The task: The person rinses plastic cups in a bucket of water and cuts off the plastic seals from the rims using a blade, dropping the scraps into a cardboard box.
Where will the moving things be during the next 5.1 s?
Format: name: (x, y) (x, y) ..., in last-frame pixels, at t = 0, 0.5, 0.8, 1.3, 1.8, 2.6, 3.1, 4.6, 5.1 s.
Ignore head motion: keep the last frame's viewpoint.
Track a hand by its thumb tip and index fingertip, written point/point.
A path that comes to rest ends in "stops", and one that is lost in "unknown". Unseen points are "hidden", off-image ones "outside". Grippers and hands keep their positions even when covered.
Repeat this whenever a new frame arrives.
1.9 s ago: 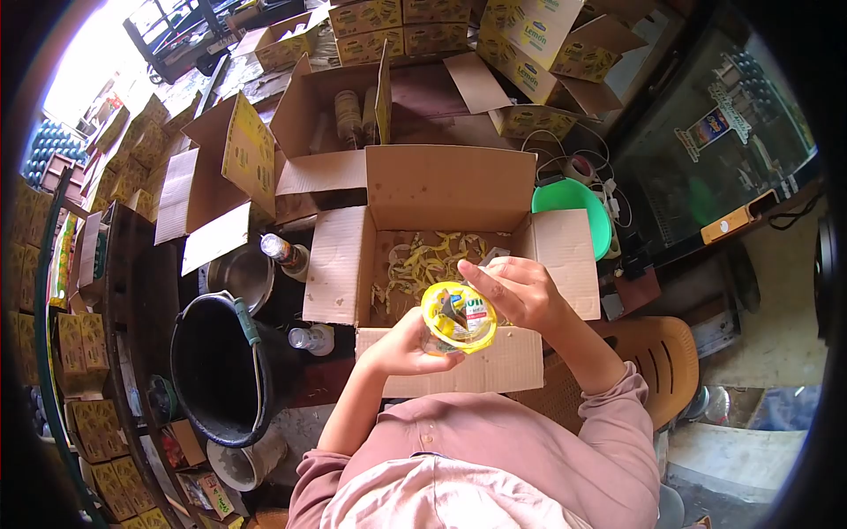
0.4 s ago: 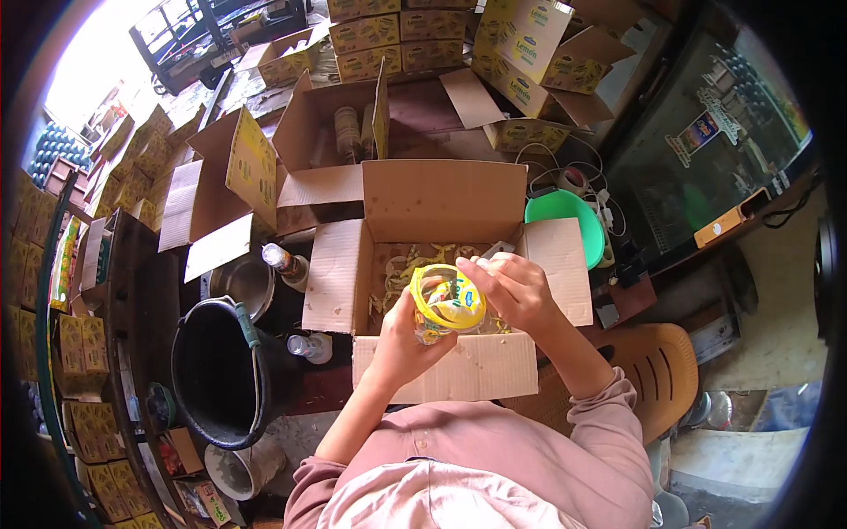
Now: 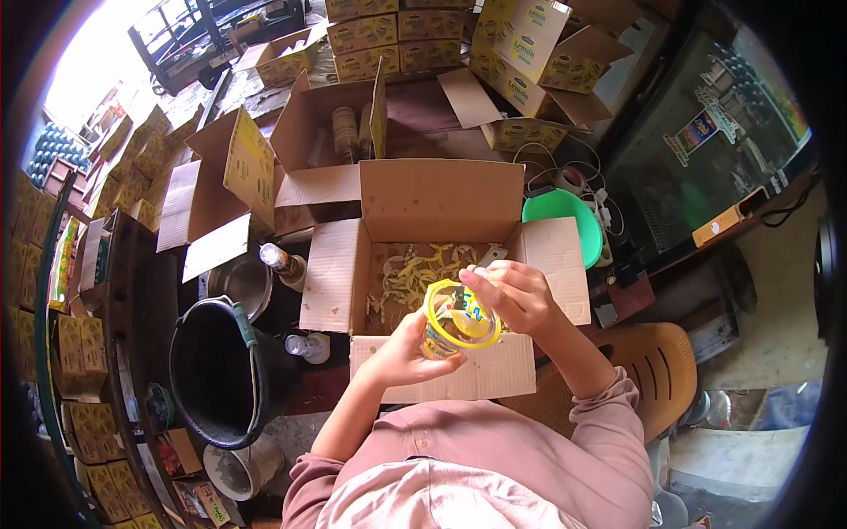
clear plastic cup with yellow rim: (459, 319) (448, 320) (428, 330) (422, 319) (424, 327) (429, 328) (430, 334) (394, 318) (412, 318)
small metal blade: hidden hidden hidden (458, 284) (436, 296) (437, 306) (455, 287) (438, 307) (453, 294)
yellow printed plastic seal: (468, 312) (480, 274) hidden hidden hidden hidden hidden hidden hidden
left hand: (462, 358)/(459, 308) (453, 369)/(461, 318) (433, 375)/(440, 311) (427, 373)/(417, 293) (421, 383)/(430, 312) (424, 377)/(440, 320) (406, 386)/(455, 333) (427, 335)/(375, 290) (431, 336)/(392, 290)
right hand: (472, 295)/(464, 272) (490, 253)/(493, 237) (487, 297)/(479, 292) (481, 275)/(476, 271) (461, 295)/(453, 285) (454, 310)/(448, 297) (453, 280)/(459, 275) (433, 324)/(437, 312) (450, 314)/(452, 301)

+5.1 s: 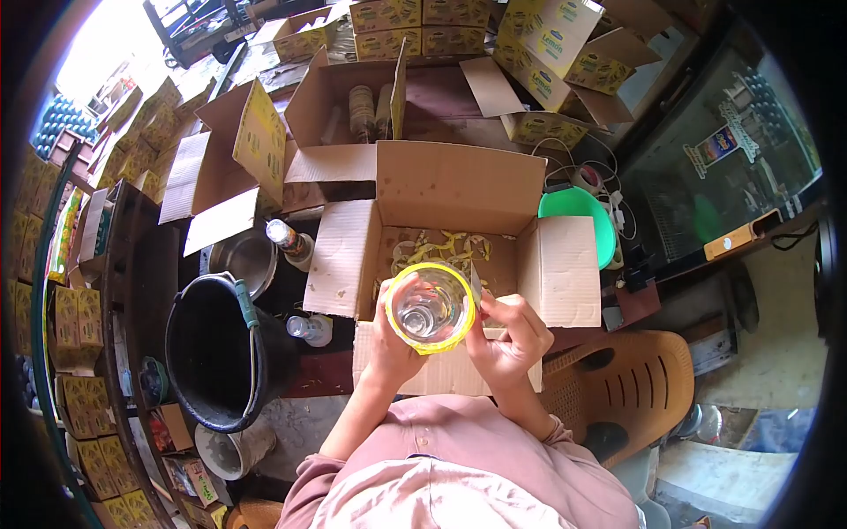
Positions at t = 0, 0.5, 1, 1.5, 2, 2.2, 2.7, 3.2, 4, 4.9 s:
left hand: (446, 328)/(410, 277) (451, 333)/(420, 277) (448, 331)/(421, 271) (455, 349)/(438, 279) (451, 354)/(427, 284) (447, 356)/(430, 285) (439, 329)/(424, 262) (457, 340)/(433, 277) (447, 342)/(431, 276) (455, 332)/(423, 274)
right hand: (471, 307)/(476, 294) (471, 306)/(478, 291) (473, 301)/(478, 287) (477, 299)/(487, 284) (477, 306)/(482, 290) (477, 306)/(481, 288) (473, 301)/(479, 287) (470, 307)/(502, 278) (478, 305)/(514, 272) (466, 317)/(498, 287)

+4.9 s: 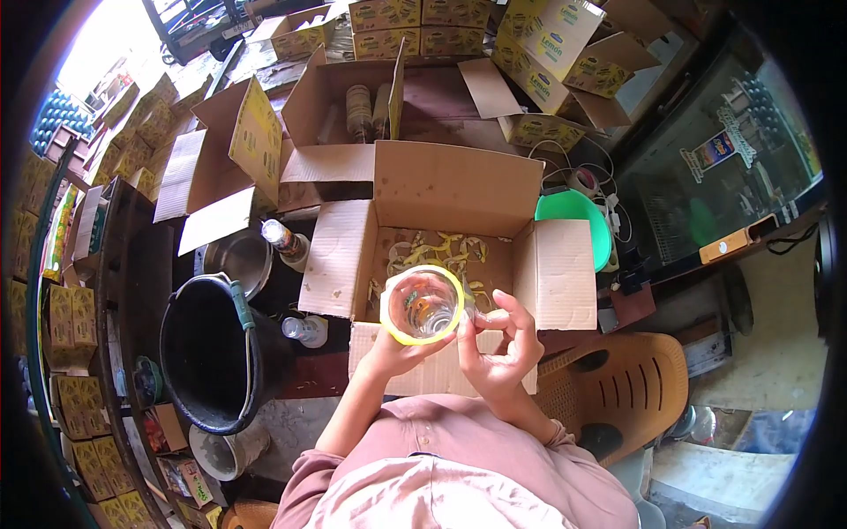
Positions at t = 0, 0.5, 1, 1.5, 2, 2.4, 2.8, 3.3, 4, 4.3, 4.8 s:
clear plastic cup with yellow rim: (423, 307) (433, 317) (426, 316) (436, 324) (419, 289) (418, 291) (424, 297) (417, 302) (426, 304) stops
small metal blade: (468, 303) (474, 293) (472, 296) (477, 289) (472, 281) (464, 293) (467, 287) (471, 288) (469, 287) (477, 276) (472, 291)
left hand: (454, 335)/(422, 277) (456, 344)/(433, 287) (451, 348)/(426, 289) (455, 355)/(441, 293) (430, 315)/(417, 263) (438, 320)/(412, 264) (445, 327)/(422, 275) (426, 333)/(413, 269) (450, 336)/(422, 276) (448, 341)/(428, 281) (448, 340)/(430, 282)
right hand: (465, 320)/(498, 291) (468, 310)/(505, 282) (467, 317)/(502, 286) (472, 313)/(505, 279) (470, 298)/(480, 287) (462, 308)/(469, 301) (465, 307)/(472, 298) (463, 313)/(477, 305) (463, 310)/(474, 307) (474, 299)/(483, 289) (468, 314)/(477, 307)

